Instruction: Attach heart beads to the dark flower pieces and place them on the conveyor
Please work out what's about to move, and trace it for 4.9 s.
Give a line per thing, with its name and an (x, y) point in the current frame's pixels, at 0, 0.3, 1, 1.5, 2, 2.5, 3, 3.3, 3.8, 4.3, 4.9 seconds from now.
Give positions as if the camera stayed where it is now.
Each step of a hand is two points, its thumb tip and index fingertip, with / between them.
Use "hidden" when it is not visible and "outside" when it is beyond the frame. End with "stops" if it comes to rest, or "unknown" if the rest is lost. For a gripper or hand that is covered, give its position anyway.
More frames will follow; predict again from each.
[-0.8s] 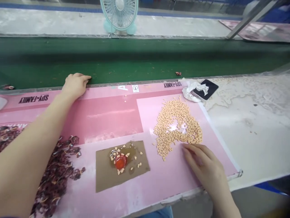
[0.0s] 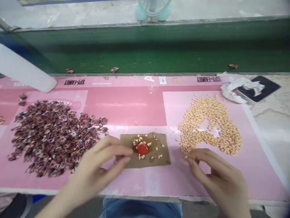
dark purple flower piece: hidden hidden (121, 168) (119, 162) (130, 187) (131, 178) (117, 101) (107, 70) (117, 71) (136, 74) (136, 74)
dark purple flower piece: (69, 71) (69, 71) (69, 71) (69, 71) (69, 71) (69, 71) (69, 71) (69, 71) (93, 88) (109, 100) hidden
small beige heart bead: (186, 157) (144, 172) (149, 152) (148, 150) (137, 180) hidden hidden hidden hidden hidden hidden
left hand: (124, 151)/(132, 153) (138, 168)/(142, 175) (127, 165)/(130, 165) (119, 164)/(125, 159) (128, 181)/(128, 181) (130, 179)/(126, 177) (116, 99)/(113, 99) (105, 68)/(106, 67) (131, 68)/(132, 69) (115, 102)/(118, 101) (150, 175)/(149, 183)
right hand: (187, 156)/(186, 161) (148, 167)/(142, 173) (152, 153)/(145, 156) (152, 149)/(147, 153) (142, 170)/(136, 182) (141, 187)/(134, 177) (192, 165)/(205, 142) unknown

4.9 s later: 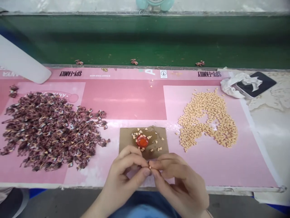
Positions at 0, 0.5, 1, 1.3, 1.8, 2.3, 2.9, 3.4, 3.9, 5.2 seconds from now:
dark purple flower piece: hidden hidden (128, 161) (124, 163) (125, 158) (130, 167) (137, 170) (140, 170) (145, 174) (131, 30)
small beige heart bead: (150, 167) (144, 175) (148, 145) (147, 144) (145, 154) (138, 165) (136, 163) hidden hidden hidden
left hand: (152, 166)/(150, 173) (146, 175)/(146, 183) (129, 162)/(134, 160) (131, 168)/(128, 155) (122, 161)/(120, 162) (125, 166)/(117, 171) (132, 168)/(129, 168) (133, 166)/(131, 169) (135, 172)/(139, 173) (119, 60)/(115, 56)
right hand: (156, 167)/(161, 183) (147, 176)/(151, 177) (152, 144)/(151, 147) (151, 145)/(150, 148) (148, 155)/(151, 161) (140, 169)/(152, 167) (139, 164)/(147, 168) (143, 174)/(130, 168) (144, 175)/(139, 190) (212, 106)/(193, 108)

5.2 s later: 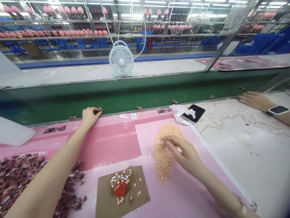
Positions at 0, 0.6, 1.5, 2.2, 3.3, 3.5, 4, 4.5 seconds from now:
dark purple flower piece: (100, 110) (188, 99) stops
dark purple flower piece: (139, 108) (140, 108) (86, 142) stops
dark purple flower piece: (73, 117) (81, 117) (45, 171) (92, 196) outside outside outside outside
left hand: (102, 111)/(99, 109) (85, 116)/(83, 113) (49, 179)/(53, 168) (88, 205)/(91, 191) outside outside outside outside
right hand: (165, 142)/(158, 143) (138, 110)/(139, 107) (103, 147)/(101, 147) (174, 178)/(171, 174) outside outside outside outside

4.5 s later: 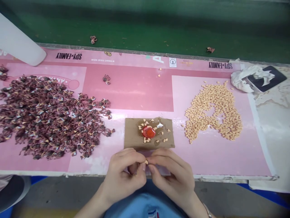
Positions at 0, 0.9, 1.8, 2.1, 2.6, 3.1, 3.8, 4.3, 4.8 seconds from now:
dark purple flower piece: (135, 165) (129, 154) (136, 157) (136, 157) (136, 148) (124, 19) (164, 37) stops
dark purple flower piece: (93, 40) (93, 40) (93, 40) (93, 40) (93, 40) (93, 40) (124, 63) (139, 74) (153, 172)
small beige heart bead: (146, 162) (155, 134) (136, 154) (135, 153) (138, 145) hidden hidden hidden hidden
left hand: (141, 160)/(144, 172) (122, 151)/(128, 148) (127, 151)/(133, 155) (128, 152)/(133, 155) (128, 146)/(136, 147) (120, 44)/(118, 42) (161, 49)/(159, 50) (146, 74)/(135, 76) (154, 162)/(163, 163)
right hand: (152, 161)/(148, 165) (160, 134)/(156, 137) (143, 151)/(137, 160) (142, 149)/(137, 155) (151, 159)/(139, 141) (209, 151)/(216, 133) (223, 139)/(215, 135) (219, 126)/(209, 130) (169, 162)/(166, 172)

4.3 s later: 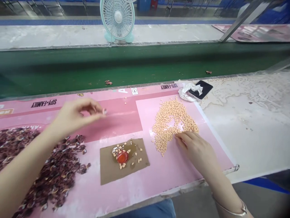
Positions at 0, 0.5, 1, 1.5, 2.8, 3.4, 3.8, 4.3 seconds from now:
dark purple flower piece: (102, 112) (111, 200) (105, 200) (94, 188) (103, 190) (109, 190) (85, 183) (83, 194)
small beige heart bead: hidden (123, 193) (117, 188) (125, 160) (111, 187) (113, 192) (114, 195) (112, 199)
left hand: (105, 113)/(99, 115) (120, 190)/(124, 189) (114, 186)/(117, 194) (97, 185)/(102, 179) (102, 187)/(107, 183) (112, 184)/(113, 188) (84, 180)/(83, 178) (81, 187)/(86, 187)
right hand: (179, 135)/(177, 140) (128, 187)/(125, 198) (123, 185)/(116, 191) (131, 158)/(125, 162) (117, 185)/(111, 188) (113, 205)/(109, 200) (150, 178)/(146, 182) (123, 197)/(124, 201)

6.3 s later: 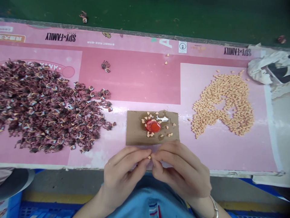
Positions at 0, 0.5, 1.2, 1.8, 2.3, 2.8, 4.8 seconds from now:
dark purple flower piece: hidden hidden (124, 145) (126, 147) (141, 155) (153, 147) outside
dark purple flower piece: (84, 17) (84, 17) (84, 17) (84, 17) (84, 17) (84, 17) (124, 96)
small beige heart bead: (150, 157) (148, 156) (162, 129) (159, 129) (148, 155) hidden hidden
left hand: (142, 154)/(154, 154) (140, 155)/(151, 152) (120, 145)/(125, 134) (131, 152)/(124, 148) (139, 157)/(125, 155) (151, 153)/(127, 166) (109, 101)/(113, 87)
right hand: (159, 151)/(156, 163) (155, 152)/(150, 158) (168, 127)/(165, 133) (167, 129)/(165, 136) (157, 148)/(152, 165) (157, 163)/(147, 152) (223, 124)/(213, 127)

